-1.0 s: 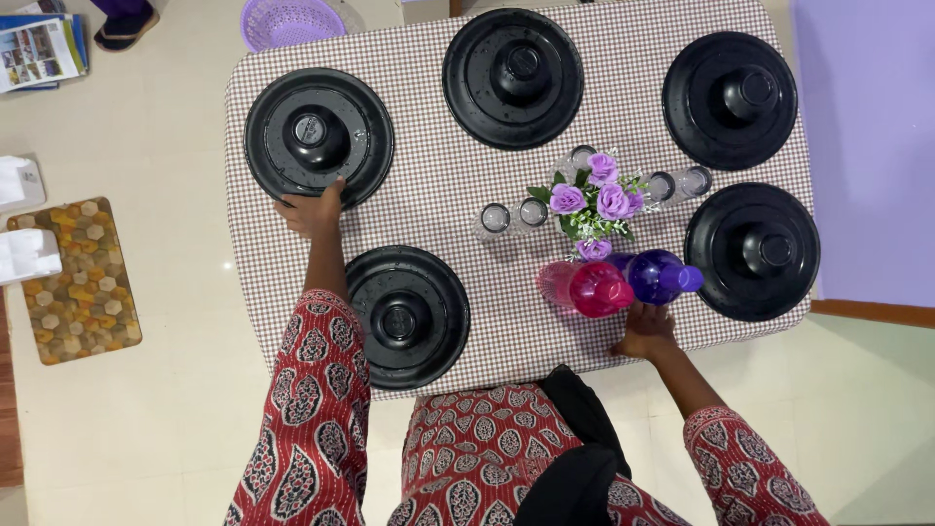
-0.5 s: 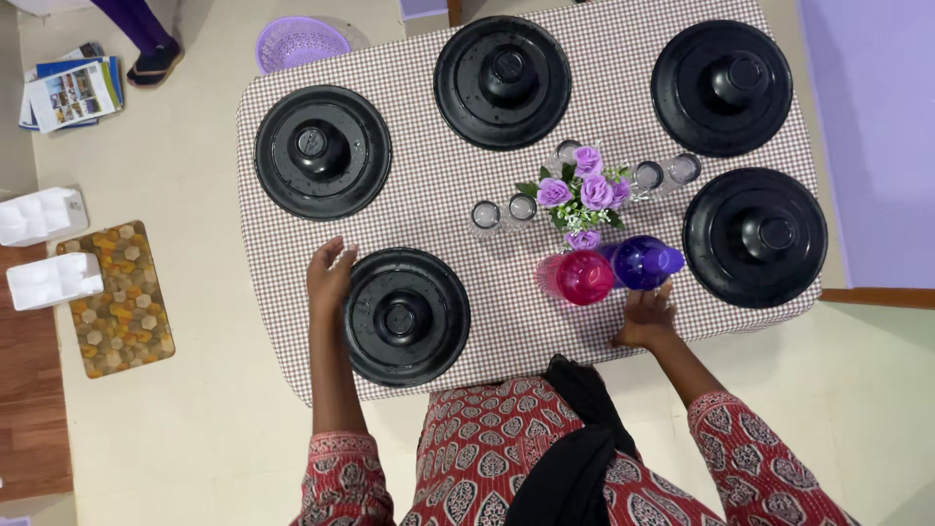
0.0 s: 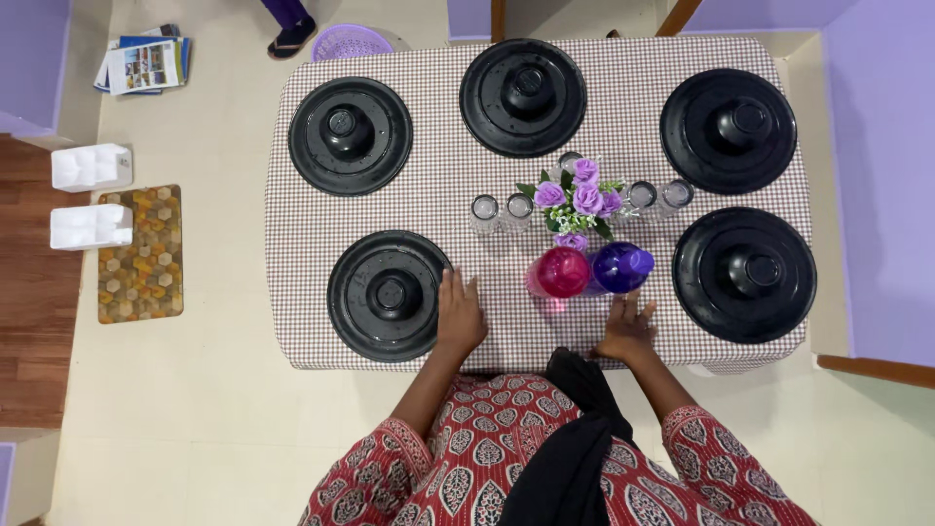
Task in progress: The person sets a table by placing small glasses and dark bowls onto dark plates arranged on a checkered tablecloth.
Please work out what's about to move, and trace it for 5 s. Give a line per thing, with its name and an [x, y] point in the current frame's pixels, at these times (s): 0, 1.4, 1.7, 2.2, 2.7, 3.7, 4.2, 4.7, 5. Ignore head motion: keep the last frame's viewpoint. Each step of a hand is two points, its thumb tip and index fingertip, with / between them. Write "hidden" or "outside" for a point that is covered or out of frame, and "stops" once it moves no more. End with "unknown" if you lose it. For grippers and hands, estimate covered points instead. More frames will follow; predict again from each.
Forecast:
black plate with upturned bowl: [351, 136] [351, 136] [351, 136] [360, 132] [366, 129] [355, 117] stops
left hand: [483, 308]/[474, 274] [474, 294]/[442, 255] [369, 209]/[341, 190] [385, 192]/[329, 169] [406, 201]/[348, 170] [496, 339]/[466, 301] [495, 341]/[456, 307] [486, 325]/[469, 292] [494, 285]/[464, 279]
right hand: [585, 354]/[623, 290] [592, 344]/[624, 288] [596, 352]/[627, 291] [599, 358]/[631, 294] [598, 363]/[623, 305] [596, 341]/[625, 281] [602, 342]/[628, 291] [619, 322]/[632, 296] [672, 232]/[684, 219]

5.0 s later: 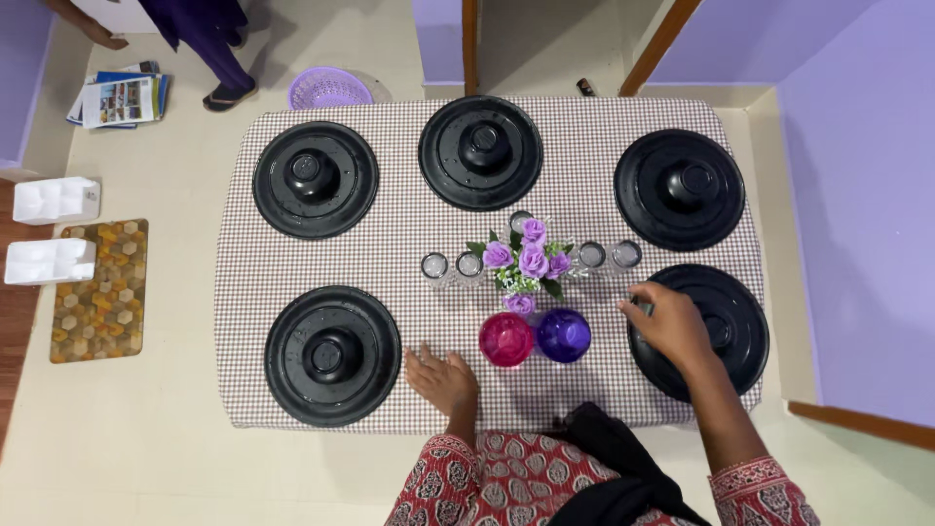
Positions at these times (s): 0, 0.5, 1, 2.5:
black plate with upturned bowl: [481, 153] [481, 153] [485, 137] [501, 142]
right hand: [617, 307]/[630, 292] [546, 173]/[552, 137] [524, 200]/[521, 143] [532, 209]/[540, 152]

